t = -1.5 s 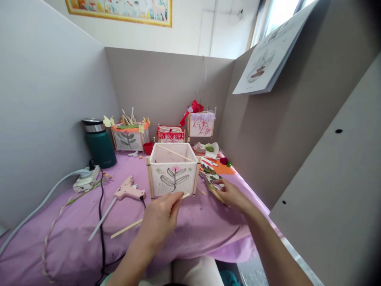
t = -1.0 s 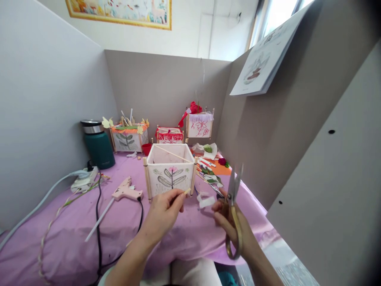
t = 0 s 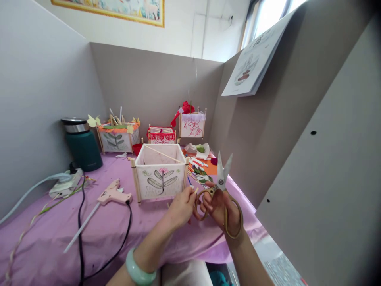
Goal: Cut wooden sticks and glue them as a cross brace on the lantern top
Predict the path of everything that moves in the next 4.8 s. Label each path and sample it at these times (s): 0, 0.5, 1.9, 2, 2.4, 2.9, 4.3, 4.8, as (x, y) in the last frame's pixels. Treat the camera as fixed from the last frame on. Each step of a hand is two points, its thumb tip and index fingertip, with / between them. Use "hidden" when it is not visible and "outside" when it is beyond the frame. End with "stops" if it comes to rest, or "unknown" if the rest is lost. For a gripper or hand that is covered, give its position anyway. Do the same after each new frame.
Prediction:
thin wooden stick: (195, 191) (186, 193) (133, 220) (133, 213) (133, 207) (135, 203) (131, 212) (135, 205)
gold-handled scissors: (219, 195) (216, 214) (196, 215) (194, 210) (193, 207) (193, 204) (191, 208) (190, 204)
white paper strip: (199, 190) (189, 196) hidden hidden hidden hidden hidden hidden
left hand: (196, 193)/(199, 200) (185, 196)/(189, 200) (180, 191)/(182, 200) (179, 186)/(179, 196) (180, 183)/(178, 193) (179, 184)/(178, 188) (177, 185)/(177, 197) (179, 184)/(177, 186)
right hand: (225, 189)/(206, 182) (211, 217)/(202, 205) (188, 224)/(185, 210) (186, 213)/(183, 208) (186, 212)/(181, 200) (184, 210)/(181, 199) (180, 211)/(179, 203) (184, 213)/(179, 198)

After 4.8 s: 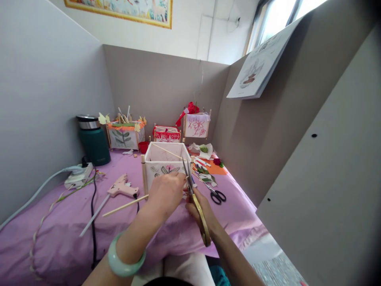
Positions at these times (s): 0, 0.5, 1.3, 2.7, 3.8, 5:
thin wooden stick: (145, 197) (140, 202) (143, 200) (136, 203) (138, 192) (138, 187)
left hand: (184, 180)/(183, 182) (182, 181)/(180, 188) (186, 182)/(183, 188) (181, 180)/(179, 190) (184, 180)/(182, 187) (180, 180)/(176, 190)

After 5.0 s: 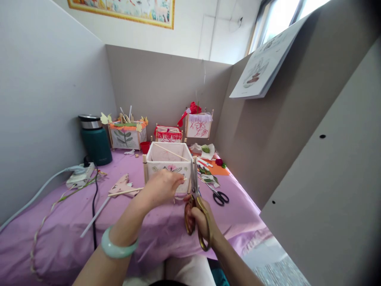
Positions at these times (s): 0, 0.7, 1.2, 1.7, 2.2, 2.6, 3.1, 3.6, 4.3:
thin wooden stick: (139, 189) (174, 186) (177, 187) (174, 187) (186, 192) (186, 198) (186, 200) (187, 199) (168, 207)
gold-handled scissors: hidden (208, 187) (197, 186) (201, 184) (227, 220) (215, 225) (215, 227) (216, 226) (207, 188)
left hand: (182, 182)/(179, 192) (178, 189)/(177, 197) (180, 187)/(185, 190) (174, 187)/(180, 193) (187, 193)/(191, 201) (193, 200)/(194, 206) (191, 200)/(192, 209) (192, 200)/(193, 210) (175, 170)/(181, 171)

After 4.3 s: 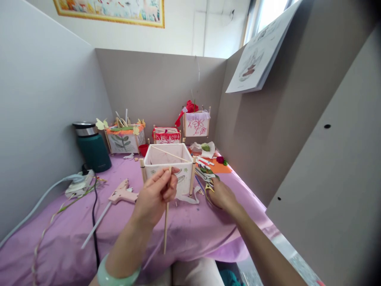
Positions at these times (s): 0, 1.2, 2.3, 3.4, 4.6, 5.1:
thin wooden stick: (167, 211) (161, 140) (159, 154) (162, 157) (161, 160) (162, 161)
left hand: (172, 172)/(179, 172) (172, 133)/(168, 137) (170, 147)/(175, 146) (172, 143)/(172, 145) (140, 165)/(144, 166) (140, 165)/(144, 167)
right hand: (210, 189)/(211, 184) (167, 133)/(171, 140) (182, 150)/(183, 148) (179, 144)/(179, 144) (176, 145)/(176, 150) (176, 147)/(177, 152)

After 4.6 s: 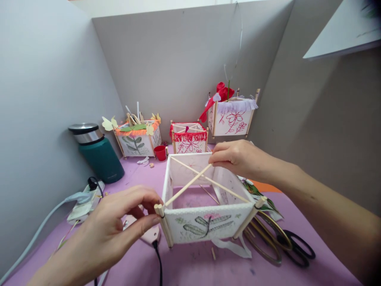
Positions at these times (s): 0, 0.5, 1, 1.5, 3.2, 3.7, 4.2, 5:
thin wooden stick: (189, 184) (190, 186) (189, 186) (191, 183) (181, 128) (297, 274) outside outside
gold-handled scissors: (263, 231) (263, 231) (263, 231) (263, 231) (263, 231) (264, 225) outside outside
left hand: (157, 212)/(164, 211) (157, 213)/(164, 216) (156, 213)/(161, 207) (216, 163)/(211, 162) (206, 103)/(212, 88) unknown
right hand: (214, 161)/(212, 167) (213, 163)/(213, 170) (213, 164)/(208, 167) (217, 143)/(214, 147) (250, 180)/(253, 189) (267, 235)/(262, 220) outside outside

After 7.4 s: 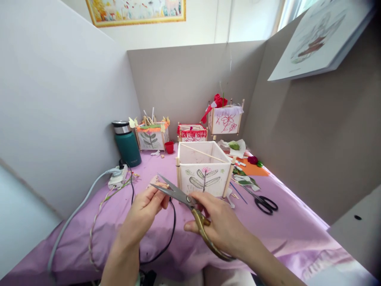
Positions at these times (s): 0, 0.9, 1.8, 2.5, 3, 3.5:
thin wooden stick: (162, 187) (168, 185) (166, 186) (166, 185) (149, 205) (155, 200)
gold-handled scissors: (194, 209) (198, 209) (201, 212) (200, 210) (255, 188) (232, 189)
left hand: (166, 188)/(167, 199) (169, 189)/(173, 196) (169, 189)/(170, 198) (170, 190)/(167, 202) (141, 179)/(145, 191) (145, 174)/(149, 186)
right hand: (186, 228)/(188, 202) (188, 224)/(191, 212) (189, 225)/(192, 207) (190, 221)/(193, 204) (243, 190)/(251, 182) (236, 192)/(234, 191)

